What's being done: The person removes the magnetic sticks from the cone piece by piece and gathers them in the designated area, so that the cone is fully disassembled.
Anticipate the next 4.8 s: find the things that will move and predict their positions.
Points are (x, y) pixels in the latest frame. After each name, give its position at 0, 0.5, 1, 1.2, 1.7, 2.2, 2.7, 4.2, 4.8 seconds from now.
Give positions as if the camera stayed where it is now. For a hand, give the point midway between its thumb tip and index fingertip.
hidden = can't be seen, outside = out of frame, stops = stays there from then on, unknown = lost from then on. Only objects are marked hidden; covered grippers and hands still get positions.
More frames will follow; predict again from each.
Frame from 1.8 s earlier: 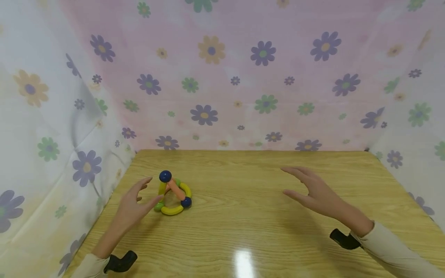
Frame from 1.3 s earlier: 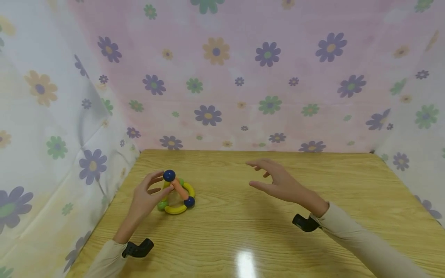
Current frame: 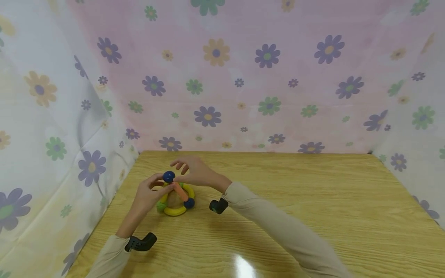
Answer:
dark blue magnetic ball: (169, 177) (169, 177) (170, 177) (170, 177) (169, 176) (176, 171) (199, 166) (229, 175) (230, 173)
right hand: (175, 174) (167, 182) (167, 183) (168, 183) (167, 181) (175, 174) (197, 168) (231, 175) (232, 173)

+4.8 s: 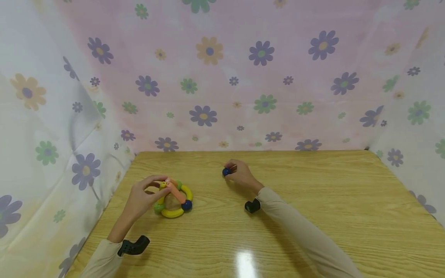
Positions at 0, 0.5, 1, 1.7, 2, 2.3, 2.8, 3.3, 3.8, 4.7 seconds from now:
straight orange magnetic stick: (177, 193) (177, 193) (177, 193) (177, 193) (177, 193) (177, 193) (175, 193) (178, 192) (182, 193) (193, 196)
straight yellow magnetic stick: (161, 197) (161, 196) (160, 197) (160, 197) (161, 198) (160, 197) (160, 197) (161, 196) (158, 196) (146, 200)
left hand: (171, 184) (171, 184) (171, 184) (171, 185) (170, 185) (169, 186) (170, 186) (168, 187) (162, 188) (146, 197)
right hand: (229, 173) (230, 172) (232, 170) (224, 167) (209, 173) (190, 183) (175, 192) (178, 192) (184, 192) (195, 195)

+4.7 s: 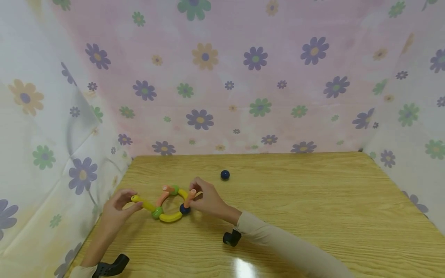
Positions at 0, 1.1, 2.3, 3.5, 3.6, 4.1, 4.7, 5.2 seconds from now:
straight orange magnetic stick: (168, 189) (168, 189) (169, 195) (181, 188) (184, 187) (197, 189) (197, 205) (195, 207)
straight orange magnetic stick: (190, 198) (201, 210) (195, 237) (189, 243) (189, 244) (171, 252) (145, 250) (145, 249)
straight yellow magnetic stick: (143, 203) (133, 218) (136, 217) (145, 205) (147, 203) (154, 196) (157, 191) (155, 190)
ring of curved magnetic sticks and balls: (171, 205) (171, 205) (172, 212) (178, 212) (178, 212) (176, 215) (168, 216) (166, 216)
left hand: (143, 200) (134, 218) (169, 214) (187, 207) (190, 207) (190, 211) (180, 215) (181, 216)
right hand: (192, 197) (205, 212) (192, 230) (182, 187) (185, 186) (200, 188) (203, 206) (204, 210)

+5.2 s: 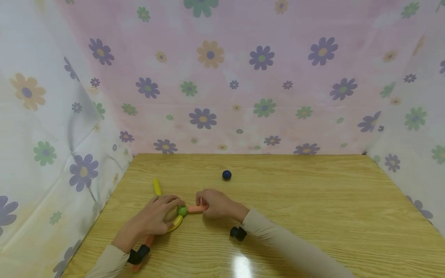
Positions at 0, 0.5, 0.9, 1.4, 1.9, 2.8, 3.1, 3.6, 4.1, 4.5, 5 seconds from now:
straight orange magnetic stick: (199, 208) (198, 209) (198, 211) (210, 201) (226, 193) (246, 180) (248, 177) stops
straight orange magnetic stick: (145, 248) (145, 248) (145, 248) (145, 248) (145, 248) (145, 248) (145, 248) (147, 251) (154, 252) (163, 251) (181, 250)
straight yellow magnetic stick: (158, 189) (158, 189) (158, 189) (158, 189) (158, 189) (158, 189) (158, 189) (156, 189) (154, 192) (152, 193) (141, 205)
right hand: (206, 211) (201, 211) (199, 211) (210, 202) (228, 194) (246, 182) (248, 179) (249, 175) (252, 174) (251, 175) (242, 183)

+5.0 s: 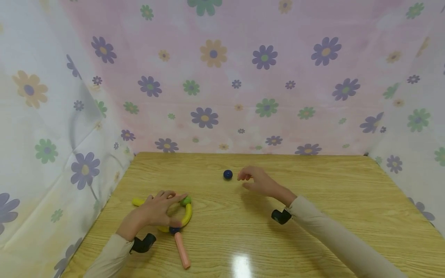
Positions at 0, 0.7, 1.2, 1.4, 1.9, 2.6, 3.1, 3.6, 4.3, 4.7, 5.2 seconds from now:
straight orange magnetic stick: (182, 249) (199, 237) (205, 227) (205, 224) (206, 218) (210, 212) (210, 212) (210, 213) (221, 204) (234, 198) (244, 191)
straight yellow magnetic stick: (143, 204) (125, 224) hidden hidden hidden (149, 243) (153, 246) stops
left hand: (188, 210) (188, 206) (189, 206) (190, 205) (191, 211) (195, 218) stops
right hand: (244, 183) (221, 207) (209, 221) (206, 225) (210, 217) (214, 211) (214, 212) (214, 214) (227, 205) (238, 199) (247, 192)

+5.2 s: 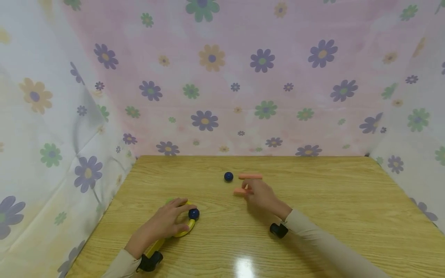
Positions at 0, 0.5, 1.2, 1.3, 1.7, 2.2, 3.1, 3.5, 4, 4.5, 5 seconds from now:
straight orange magnetic stick: (244, 192) (250, 188) stops
straight yellow magnetic stick: (154, 248) (154, 248) (154, 248) (154, 248) (162, 252) (163, 260) (184, 264) (197, 256) (215, 235) (218, 228) (221, 221)
ring of curved magnetic sticks and balls: (179, 218) (179, 218) (179, 218) (179, 218) (178, 218) (179, 219) (177, 223) (178, 222) (185, 221) (185, 224) (186, 225)
left hand: (197, 218) (197, 218) (197, 218) (197, 218) (198, 215) (193, 215) (192, 223) (194, 219) (197, 214) (202, 219) (206, 225)
right hand: (247, 193) (255, 189) (254, 187) (254, 187) (254, 188) (252, 187) (229, 217) (222, 229) (214, 238) (220, 230) (225, 223)

